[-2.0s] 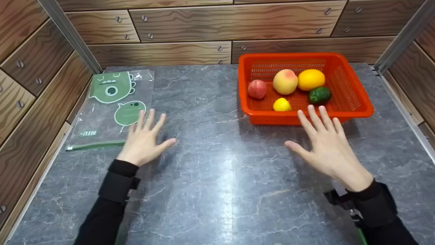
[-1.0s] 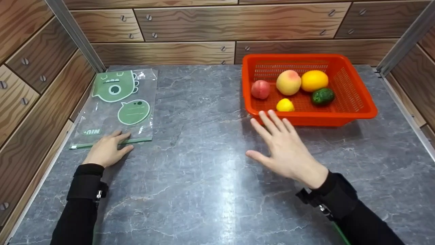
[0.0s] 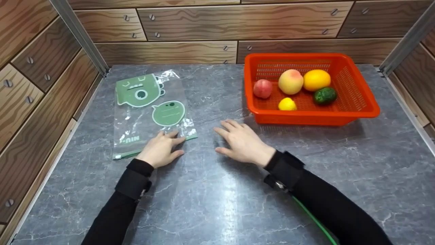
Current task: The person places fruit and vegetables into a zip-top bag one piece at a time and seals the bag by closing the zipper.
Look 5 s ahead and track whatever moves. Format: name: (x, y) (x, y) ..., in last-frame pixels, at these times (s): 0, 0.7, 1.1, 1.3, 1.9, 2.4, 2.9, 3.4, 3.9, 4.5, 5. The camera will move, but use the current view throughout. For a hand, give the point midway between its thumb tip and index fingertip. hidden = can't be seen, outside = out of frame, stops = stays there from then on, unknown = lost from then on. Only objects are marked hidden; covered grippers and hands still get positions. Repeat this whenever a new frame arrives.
clear zip-top bag with green cartoon print: (152, 111) (157, 110) (157, 110) (158, 110) (168, 108) (173, 115) (183, 118) (186, 120) (187, 121) (185, 121) (184, 116)
left hand: (192, 147) (183, 150) (167, 151) (168, 151) (178, 148) (189, 141) (213, 135) (219, 136) (222, 138) (223, 137) (208, 125)
right hand: (221, 141) (203, 148) (206, 144) (209, 140) (221, 123) (227, 118) (225, 121) (226, 122) (225, 126) (227, 126) (230, 126)

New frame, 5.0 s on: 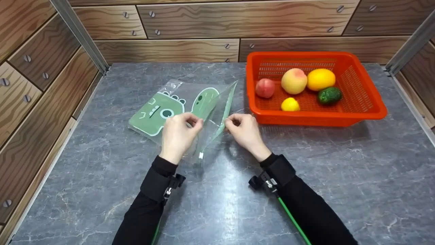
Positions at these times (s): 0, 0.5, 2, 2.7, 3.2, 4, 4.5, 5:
left hand: (209, 125) (188, 112) (204, 115) stops
right hand: (232, 126) (233, 131) (229, 133) (244, 118) (280, 97) (290, 104) (291, 109) (288, 112)

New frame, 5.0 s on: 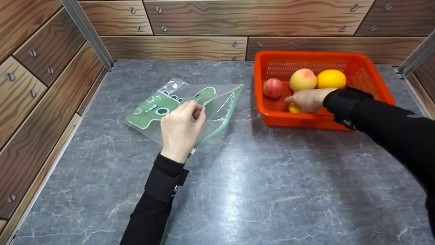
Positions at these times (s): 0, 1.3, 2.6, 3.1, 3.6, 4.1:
clear zip-top bag with green cartoon print: (183, 113) (183, 114) (188, 116) (188, 120) stops
small yellow lemon: (296, 107) (291, 88) (233, 120) (224, 127) (218, 122) (217, 123)
left hand: (209, 114) (209, 114) (215, 119) (213, 116) (217, 118) (217, 117)
right hand: (296, 114) (289, 96) (232, 124) (224, 130) (221, 126) (221, 127)

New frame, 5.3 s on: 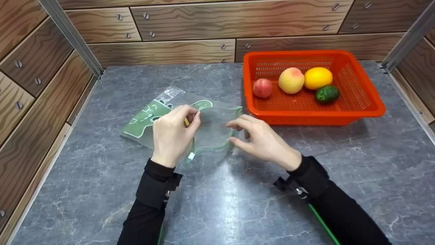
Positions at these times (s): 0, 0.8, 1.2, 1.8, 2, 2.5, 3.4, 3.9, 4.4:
dark green avocado: (327, 94) (327, 94) (327, 94) (327, 94) (326, 95) (323, 96) (328, 95) (329, 77) (299, 82)
right hand: (234, 137) (290, 113) (315, 98) (327, 95) (327, 98) (327, 103) (331, 105) (327, 86) (296, 90)

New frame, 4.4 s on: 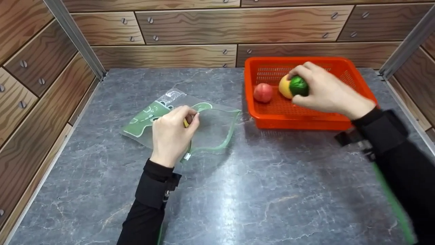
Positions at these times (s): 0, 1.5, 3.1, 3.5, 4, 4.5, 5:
dark green avocado: (299, 86) (232, 128) hidden (206, 119) stops
left hand: (203, 119) (205, 121) (214, 125) (212, 124) (208, 122) stops
right hand: (296, 95) (231, 132) (209, 133) (209, 132) (217, 141) (236, 143) (259, 136)

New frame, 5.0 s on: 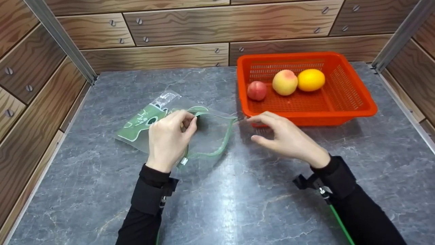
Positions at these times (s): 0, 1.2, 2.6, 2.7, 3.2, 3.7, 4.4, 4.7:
small red apple: (257, 91) (257, 91) (254, 91) (255, 91) (263, 78) (265, 75) (246, 103) (239, 113)
right hand: (254, 134) (272, 91) (259, 97) (260, 96) (267, 88) (268, 83) (248, 108) (241, 118)

